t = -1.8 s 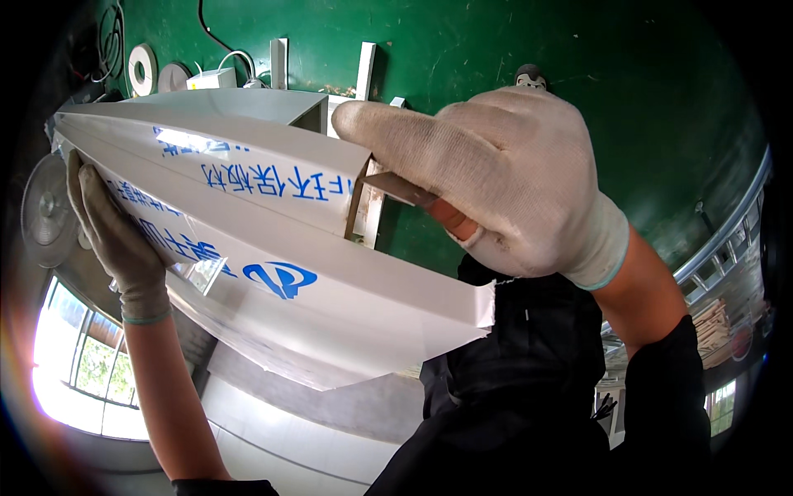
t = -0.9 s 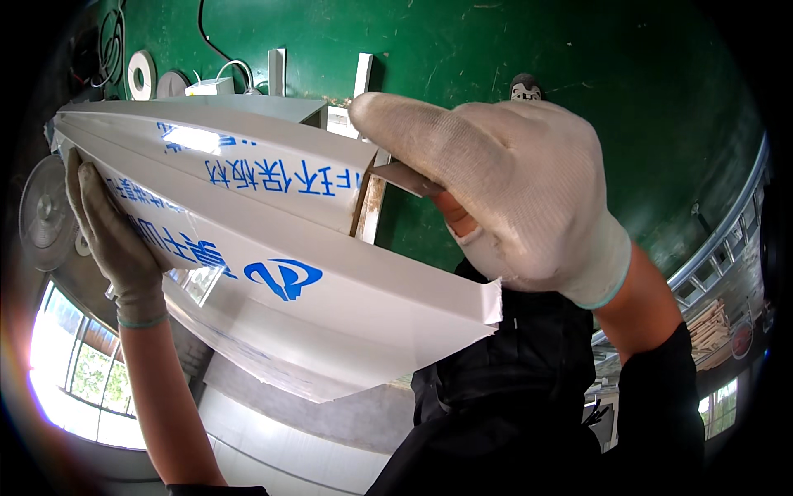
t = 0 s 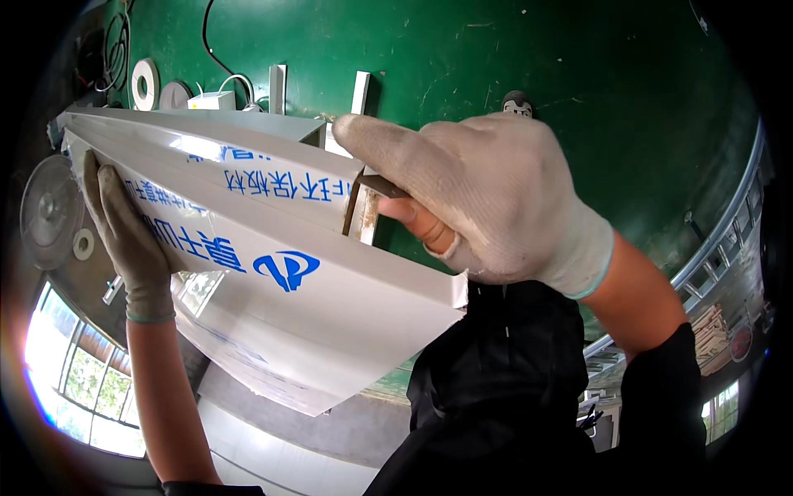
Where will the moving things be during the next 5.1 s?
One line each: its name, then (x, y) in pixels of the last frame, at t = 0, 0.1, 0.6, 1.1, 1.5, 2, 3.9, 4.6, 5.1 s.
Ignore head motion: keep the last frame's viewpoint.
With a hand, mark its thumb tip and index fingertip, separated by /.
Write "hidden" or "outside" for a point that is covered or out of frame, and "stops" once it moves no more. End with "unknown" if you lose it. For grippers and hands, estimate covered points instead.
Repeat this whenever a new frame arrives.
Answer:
red and black utility knife: (392, 188) (385, 195) (395, 214) (381, 214) (376, 214) (372, 224) (411, 208) (397, 215) (387, 208)
right hand: (386, 203)/(355, 131) (383, 205)/(350, 133) (377, 196)/(345, 139) (371, 194)/(344, 157) (381, 152)/(340, 137) (364, 206)/(325, 149) (428, 198)/(379, 162) (387, 210)/(327, 143) (416, 175)/(357, 132)

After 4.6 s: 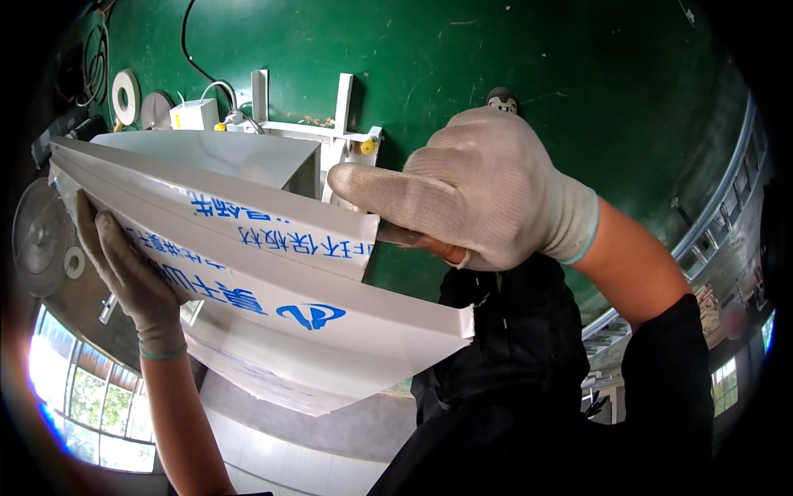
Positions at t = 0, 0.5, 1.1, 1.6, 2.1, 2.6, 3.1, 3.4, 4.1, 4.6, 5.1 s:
red and black utility knife: (401, 236) (391, 230) (319, 322) (281, 372) stops
white edge banding strip: (235, 257) (235, 257) (235, 257) (235, 257) (159, 163) (170, 182) (173, 178) (176, 157) (216, 192) (238, 181) (237, 130)
left hand: (95, 222)/(89, 185) (95, 226)/(89, 189) (118, 209)/(94, 188) (141, 176)/(106, 164) (128, 179)/(106, 179) (142, 207)/(108, 202) (147, 204)/(108, 198) (283, 275)/(172, 218) (421, 323)/(381, 316) (424, 323)/(387, 314) (426, 312)/(393, 304)
right hand: (394, 237)/(338, 181) (421, 203)/(365, 165) (557, 214)/(508, 170) (310, 378)/(294, 318) (457, 273)/(520, 283) (480, 296)/(521, 304) (487, 290)/(516, 306) (464, 262)/(528, 296) (480, 294)/(517, 312) (482, 292)/(521, 309) (498, 285)/(536, 318)

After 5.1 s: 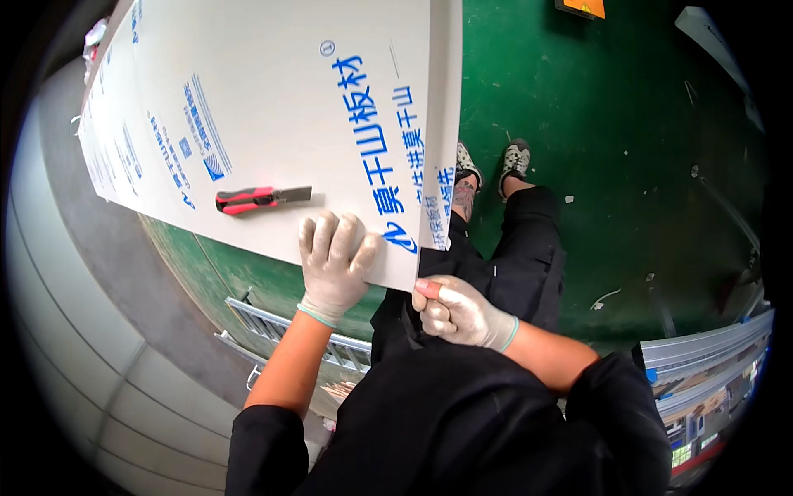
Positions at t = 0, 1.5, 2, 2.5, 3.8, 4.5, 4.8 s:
white edge banding strip: (439, 81) (379, 71) (432, 77) (441, 63) (458, 89) outside outside
left hand: (361, 250)/(367, 236) (344, 251)/(353, 241) (355, 249)/(369, 227) (419, 273)/(401, 202) (436, 142)/(384, 53) (316, 41)/(262, 60) (323, 36)/(268, 55)
right hand: (421, 280)/(423, 305) (409, 274)/(417, 294) (442, 265)/(449, 280) (425, 250)/(438, 282) (456, 157)/(503, 161) unknown

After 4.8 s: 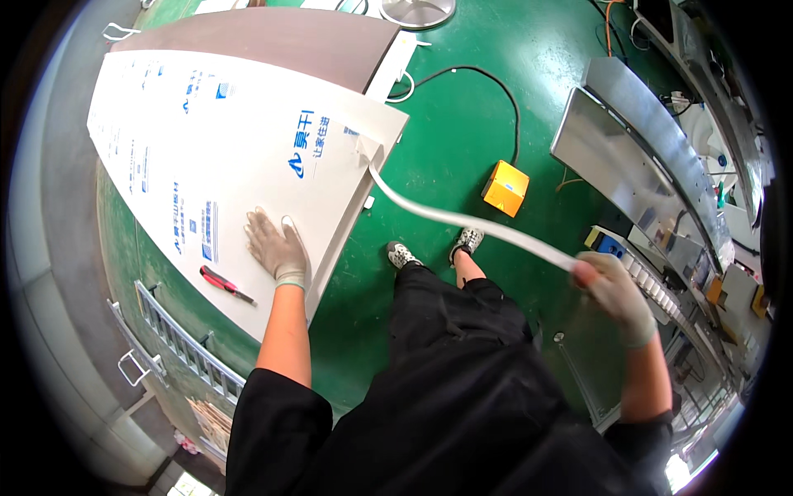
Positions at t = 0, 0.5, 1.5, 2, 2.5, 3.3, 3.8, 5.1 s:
white edge banding strip: (452, 218) (399, 276) (440, 368) (654, 469) hidden hidden hidden hidden
white edge banding strip: (347, 229) (347, 229) (347, 229) (347, 229) (347, 229) (330, 268) stops
left hand: (287, 223)/(259, 213) (341, 182)/(310, 158) (348, 165)/(322, 136) (340, 225)/(328, 181) (331, 196)/(324, 163) (341, 218)/(327, 180) (339, 219)/(327, 182) (298, 303)/(287, 273)
right hand: (568, 269)/(572, 283) (362, 200)/(360, 223) (459, 319)/(462, 312) outside (417, 391)/(417, 383) (309, 325)/(309, 334) (309, 323)/(300, 348) (304, 334)/(306, 343)

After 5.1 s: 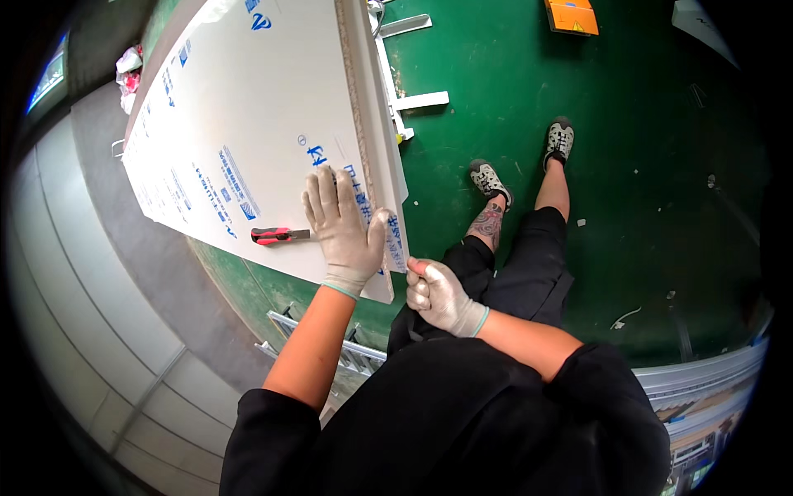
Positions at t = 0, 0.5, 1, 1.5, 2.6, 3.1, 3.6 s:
white edge banding strip: (379, 124) (386, 114) (379, 114) (330, 112) (414, 170) (412, 59) (401, 112)
left hand: (378, 211)/(337, 170) (383, 215)/(342, 174) (384, 216)/(341, 171) (372, 230)/(326, 182) (387, 228)/(342, 187) (394, 221)/(358, 181) (410, 219)/(366, 174)
right hand: (411, 260)/(418, 273) (415, 260)/(418, 276) (410, 255)/(413, 288) (398, 277)/(407, 300) (519, 140)/(535, 176) outside (392, 62)/(420, 94)

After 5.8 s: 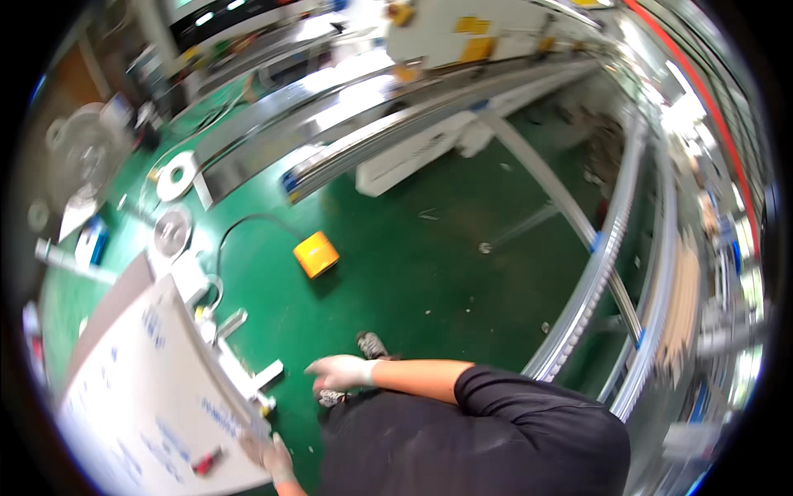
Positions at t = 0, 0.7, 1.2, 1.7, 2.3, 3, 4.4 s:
red and black utility knife: (208, 461) (208, 458) (154, 481) outside hidden hidden hidden
left hand: (286, 430)/(252, 423) outside outside outside outside unknown
right hand: (349, 377)/(339, 373) (227, 450)/(209, 436) (163, 478)/(165, 475) outside unknown

